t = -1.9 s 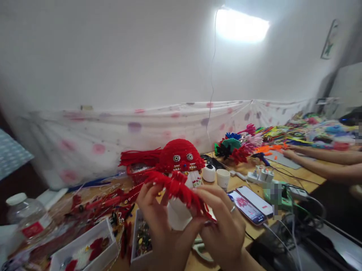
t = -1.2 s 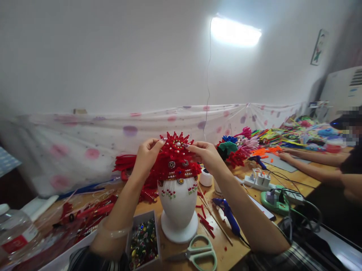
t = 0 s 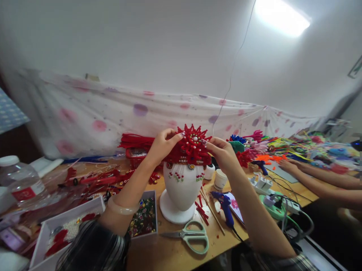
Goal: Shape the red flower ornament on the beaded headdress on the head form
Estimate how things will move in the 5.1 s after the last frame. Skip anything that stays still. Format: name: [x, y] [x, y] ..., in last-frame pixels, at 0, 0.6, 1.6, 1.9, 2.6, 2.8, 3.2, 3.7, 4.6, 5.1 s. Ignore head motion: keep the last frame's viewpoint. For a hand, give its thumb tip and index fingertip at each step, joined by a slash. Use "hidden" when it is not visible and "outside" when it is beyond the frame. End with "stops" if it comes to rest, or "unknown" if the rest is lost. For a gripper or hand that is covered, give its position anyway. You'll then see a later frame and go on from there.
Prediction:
left hand: [182, 135]/[181, 137] [185, 135]/[180, 136] [184, 137]/[178, 134] [184, 136]/[177, 133] [184, 136]/[178, 133] [178, 126]/[178, 130] [183, 133]/[187, 129] [186, 134]/[188, 129] [185, 134]/[187, 134] [180, 133]/[185, 132]
right hand: [203, 143]/[207, 149] [204, 140]/[207, 146] [203, 139]/[202, 143] [202, 138]/[201, 141] [206, 135]/[203, 141] [203, 139]/[207, 127] [198, 151]/[191, 135] [197, 150]/[190, 136] [198, 147]/[191, 134] [201, 148]/[190, 136]

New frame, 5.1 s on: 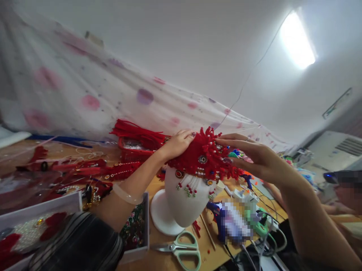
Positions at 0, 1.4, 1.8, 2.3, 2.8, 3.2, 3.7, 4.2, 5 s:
left hand: [196, 136]/[200, 135] [201, 138]/[196, 133] [208, 133]/[197, 127] [213, 166]/[221, 166] [211, 165]/[221, 168] [212, 161]/[223, 164] [215, 164]/[228, 146] [208, 168]/[209, 124] [214, 172]/[189, 128]
right hand: [228, 160]/[215, 143] [236, 143]/[231, 144] [226, 146]/[216, 141] [216, 144]/[209, 123] [216, 146]/[208, 132] [216, 146]/[209, 134] [217, 147]/[208, 130] [218, 147]/[206, 123] [218, 152]/[207, 127]

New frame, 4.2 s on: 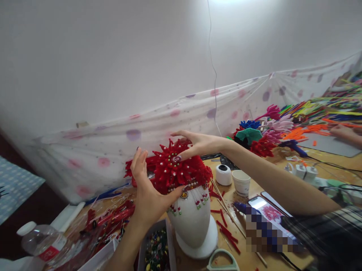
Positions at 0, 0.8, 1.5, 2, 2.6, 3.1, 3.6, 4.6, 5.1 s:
left hand: [180, 183]/[145, 152] [185, 186]/[150, 154] [185, 188]/[153, 155] [157, 183]/[147, 153] [148, 194]/[144, 177] [145, 221]/[144, 199] [161, 207]/[145, 179] [154, 140]/[169, 145] [155, 148]/[172, 148]
right hand: [177, 160]/[170, 136] [176, 166]/[170, 140] [174, 152]/[170, 142] [199, 147]/[194, 142] [227, 164]/[218, 143] [217, 202]/[209, 169] [194, 242]/[221, 191] unknown

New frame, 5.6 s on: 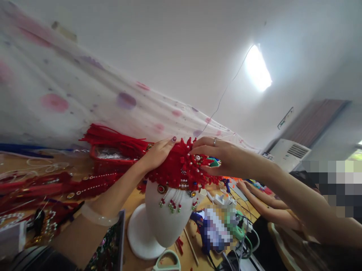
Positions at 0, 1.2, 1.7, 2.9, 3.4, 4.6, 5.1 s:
red flower ornament with pearls: [191, 160] [198, 158] [194, 159] stops
left hand: [177, 139]/[183, 144] [175, 144]/[182, 144] [175, 144]/[182, 144] [170, 147]/[163, 139] [190, 156]/[181, 150] [171, 154]/[164, 146] [158, 224]/[163, 212]
right hand: [203, 165]/[189, 158] [202, 161]/[190, 152] [200, 161]/[184, 154] [222, 163]/[208, 159] [203, 156]/[195, 160] [230, 172]/[216, 171] [208, 217]/[203, 212]

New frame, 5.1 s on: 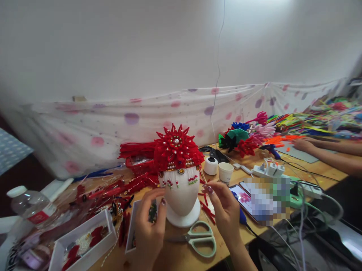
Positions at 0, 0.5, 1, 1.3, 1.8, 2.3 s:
left hand: [161, 199]/[163, 190] [169, 206]/[169, 190] [163, 194]/[166, 186] [165, 186]/[167, 183] [152, 184]/[153, 181] [131, 159]/[143, 166]
right hand: [209, 189]/[206, 185] [208, 188]/[207, 187] [194, 190]/[191, 187] [195, 188]/[193, 182] [210, 178]/[211, 176] [248, 160]/[240, 187]

